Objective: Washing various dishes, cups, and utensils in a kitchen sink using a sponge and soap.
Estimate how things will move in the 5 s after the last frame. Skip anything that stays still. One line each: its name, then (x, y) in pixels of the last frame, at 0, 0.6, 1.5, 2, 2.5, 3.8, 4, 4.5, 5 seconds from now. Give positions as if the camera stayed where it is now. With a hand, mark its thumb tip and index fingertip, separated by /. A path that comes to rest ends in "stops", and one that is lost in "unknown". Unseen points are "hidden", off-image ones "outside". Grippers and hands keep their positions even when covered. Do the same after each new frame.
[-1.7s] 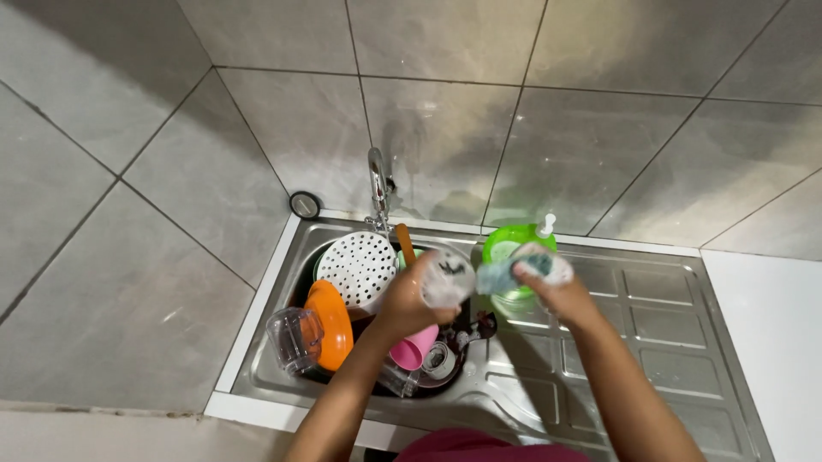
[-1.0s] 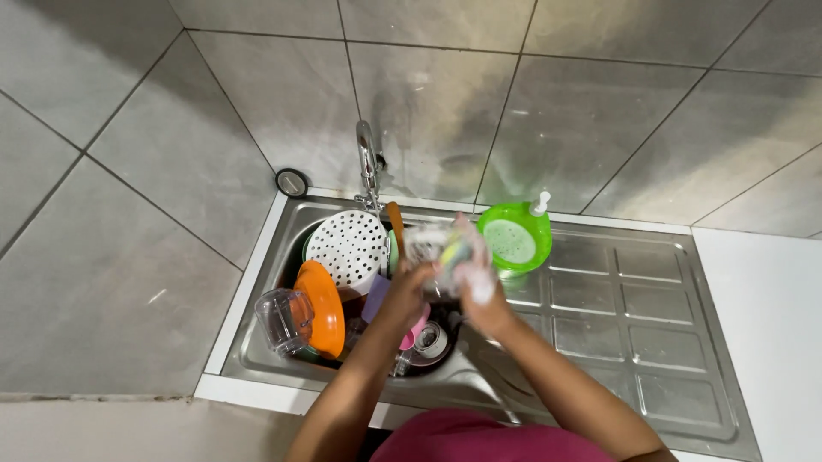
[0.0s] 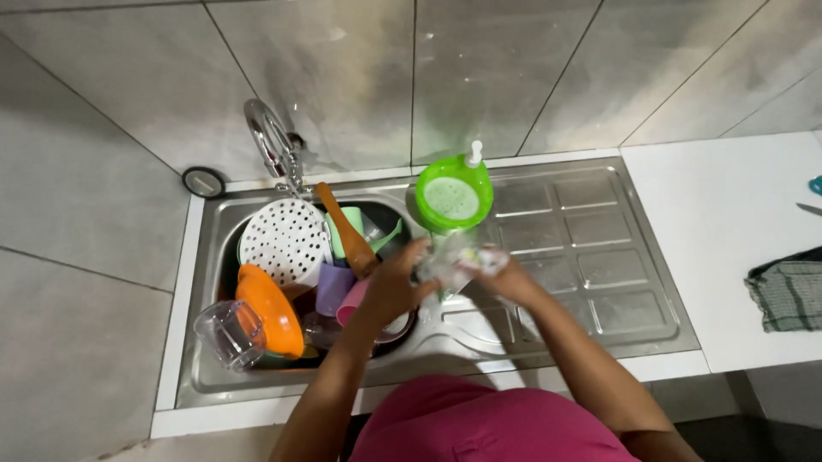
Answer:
yellow and green sponge: (473, 261) (538, 249) (459, 200) (388, 241) (399, 246) (417, 225) (425, 201) (420, 229) (432, 197)
clear drinking glass: (446, 262) (530, 246) (537, 251) stops
pink plastic cup: (356, 304) (368, 308) (325, 253) (365, 259) (364, 244) (387, 240) (422, 263) (393, 240) (409, 255)
left hand: (441, 283)/(427, 240) (375, 300)/(355, 273) (312, 272)/(331, 258) (366, 240)/(386, 237) (367, 257)/(367, 225) (397, 228)/(383, 213) (417, 243)/(416, 216) (389, 221)/(376, 202) (417, 240)/(405, 208)
right hand: (462, 270)/(460, 261) (525, 252)/(541, 238) (445, 213)/(456, 187) (378, 253)/(365, 236) (393, 255)/(383, 224) (430, 221)/(422, 202) (442, 195)/(414, 187) (408, 243)/(410, 201) (442, 206)/(426, 195)

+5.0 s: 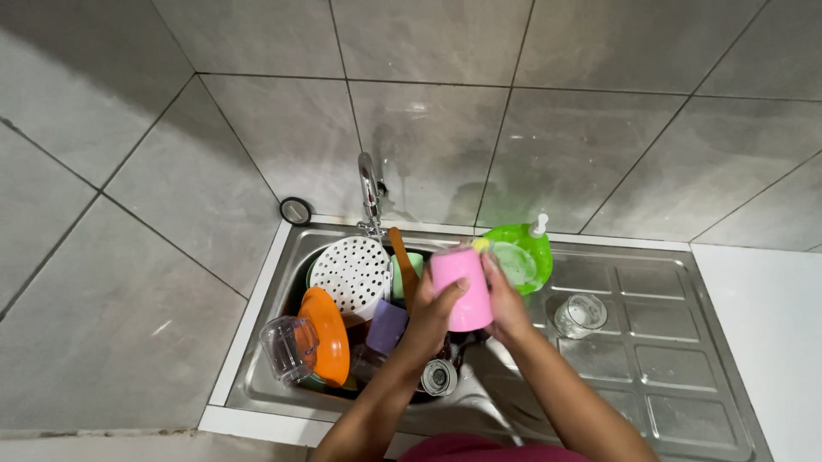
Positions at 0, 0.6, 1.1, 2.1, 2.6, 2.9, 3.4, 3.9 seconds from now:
yellow and green sponge: (482, 248) (465, 268) (470, 272) (482, 284) (481, 290) (486, 294) (490, 292) (496, 260)
pink plastic cup: (461, 289) (421, 274) (429, 266) (444, 258) (449, 262) (449, 266) (448, 262) (455, 269)
left hand: (464, 282)/(457, 253) (398, 260)/(429, 252) (411, 255)/(431, 245) (438, 257)/(425, 235) (436, 255)/(444, 247) (443, 265)/(446, 246) (445, 265)/(432, 231) (462, 270)/(444, 235)
right hand: (490, 256)/(476, 245) (460, 276)/(470, 249) (451, 283)/(455, 265) (489, 275)/(460, 255) (453, 293)/(454, 277) (480, 266)/(467, 263) (481, 260)/(471, 260) (499, 258)/(491, 236)

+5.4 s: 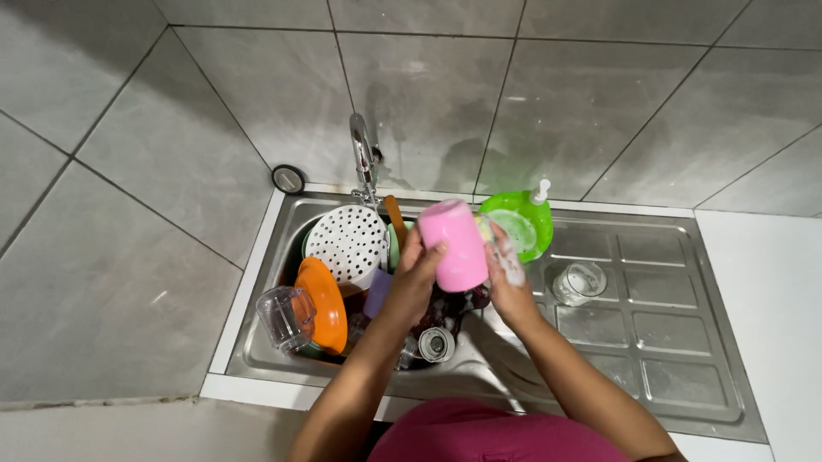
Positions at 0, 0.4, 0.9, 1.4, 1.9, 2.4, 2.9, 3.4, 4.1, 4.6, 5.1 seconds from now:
yellow and green sponge: (489, 239) (466, 245) (467, 254) (491, 268) (575, 278) (574, 261) (558, 266) (596, 290) (598, 275) (519, 254) (518, 230)
pink plastic cup: (453, 245) (445, 245) (463, 252) (481, 260) (562, 272) (563, 262) (551, 279) (544, 290) stops
wooden spatula: (397, 225) (397, 225) (397, 225) (397, 225) (397, 225) (397, 225) (397, 225) (397, 225) (409, 245) (374, 234) (369, 251)
left hand: (445, 243)/(439, 213) (460, 253)/(451, 222) (486, 287)/(477, 262) (491, 289)/(466, 239) (504, 315)/(498, 273) (446, 306)/(438, 277) (450, 300)/(443, 274) (443, 282)/(436, 259) (426, 251)/(396, 236) (388, 226)/(385, 223) (378, 243)/(394, 245)
right hand: (488, 246)/(488, 219) (464, 255)/(454, 229) (455, 251)/(448, 237) (466, 277)/(473, 241) (542, 292)/(564, 258) (558, 276)/(568, 247) (543, 296)/(549, 261) (585, 305)/(591, 290) (581, 276)/(600, 254) (504, 261)/(511, 241) (505, 240)/(514, 214)

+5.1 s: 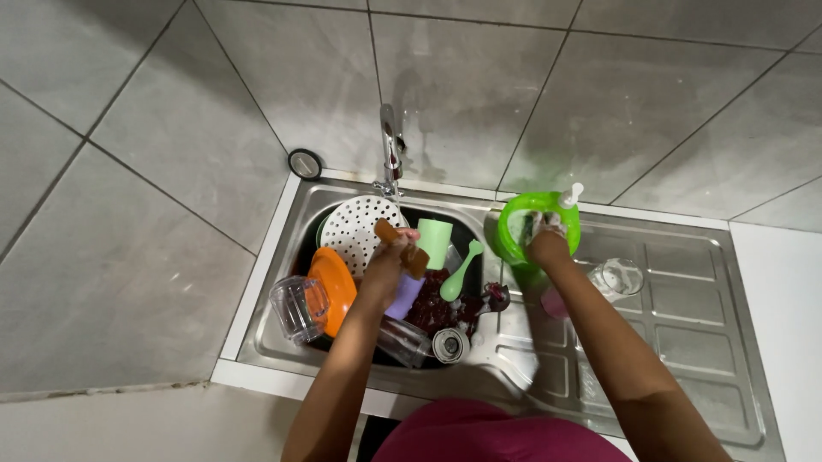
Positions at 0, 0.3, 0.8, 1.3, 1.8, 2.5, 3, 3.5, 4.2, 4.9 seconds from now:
yellow and green sponge: (539, 227) (489, 229) (469, 243) (467, 253) (474, 259) (468, 229) (474, 228) (463, 265) (466, 265) (448, 278)
wooden spatula: (402, 248) (430, 257) (426, 249) (427, 255) (421, 252) (462, 260) (461, 272) (456, 246) (453, 247) (410, 225)
left hand: (400, 235)/(416, 237) (412, 236)/(432, 229) (416, 241)/(430, 218) (433, 250)/(437, 226) (403, 234)/(426, 224) (456, 281)/(456, 258) (459, 286)/(460, 266) (453, 273)/(454, 265) (435, 254)/(448, 270) (404, 225)/(432, 218)
right hand: (526, 236)/(537, 210) (490, 218)/(497, 201) (462, 244)/(466, 235) (460, 253)/(459, 240) (473, 244)/(471, 243) (454, 242)/(446, 234) (467, 233)/(454, 228) (473, 232)/(453, 227) (446, 269)/(444, 265) (452, 301)/(435, 278)

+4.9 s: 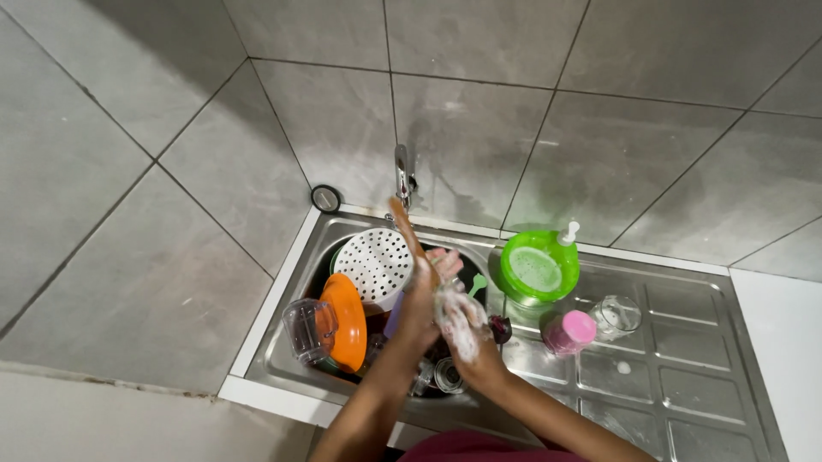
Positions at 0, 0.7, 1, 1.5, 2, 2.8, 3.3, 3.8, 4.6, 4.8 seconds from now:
yellow and green sponge: (452, 309) (467, 319) (454, 297) (477, 287) (475, 274) (529, 322) (679, 384) (617, 373) (526, 276) (525, 275)
wooden spatula: (419, 255) (400, 258) (454, 264) (505, 296) (507, 273) (573, 274) (671, 351) (568, 370) (559, 368) (559, 368)
light green plastic cup: (441, 271) (441, 271) (441, 271) (441, 271) (441, 271) (441, 271) (441, 271) (436, 276) (403, 261) (414, 276)
left hand: (413, 255)/(440, 251) (408, 249)/(437, 247) (418, 259)/(457, 263) (473, 307)/(470, 305) (464, 282)/(482, 316) (503, 307)/(502, 323) (448, 312)/(451, 312) (433, 274)/(422, 261) (390, 245)/(411, 248) (394, 257)/(417, 257)
right hand: (455, 332)/(439, 308) (464, 331)/(456, 315) (447, 309)/(443, 289) (461, 298)/(460, 280) (495, 303)/(491, 275) (504, 324)/(510, 302) (676, 362)/(663, 365) (599, 377)/(615, 377) (529, 294)/(537, 262) (526, 285)/(535, 264)

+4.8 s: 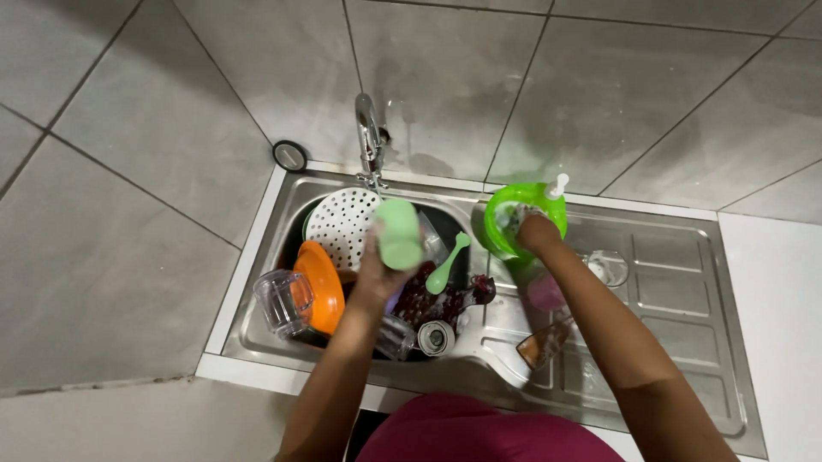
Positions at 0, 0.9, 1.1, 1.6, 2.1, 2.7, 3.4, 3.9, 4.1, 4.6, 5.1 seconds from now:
yellow and green sponge: (511, 219) (442, 247) (467, 204) (483, 184) (478, 209) (464, 231) (488, 199) (478, 229) (480, 233) (498, 202) (477, 222)
light green plastic cup: (398, 234) (421, 236) (445, 254) (453, 248) (446, 257) (430, 236) (454, 259) (447, 252) (450, 262) (453, 254) (477, 280)
left hand: (375, 213)/(400, 211) (406, 224)/(435, 228) (426, 227)/(457, 233) (460, 259)/(463, 240) (480, 279)/(471, 248) (429, 230)/(440, 223) (464, 266)/(464, 249) (433, 248)/(459, 238) (432, 253)/(478, 254) (460, 283)/(446, 231) (465, 310)/(470, 244)
right hand: (512, 230)/(521, 208) (435, 251)/(441, 227) (466, 210)/(477, 190) (489, 178)/(472, 184) (477, 214)/(468, 206) (460, 245)/(458, 224) (489, 195)/(473, 197) (479, 219)/(453, 236) (485, 214)/(474, 213) (511, 203)/(499, 195) (476, 221)/(464, 215)

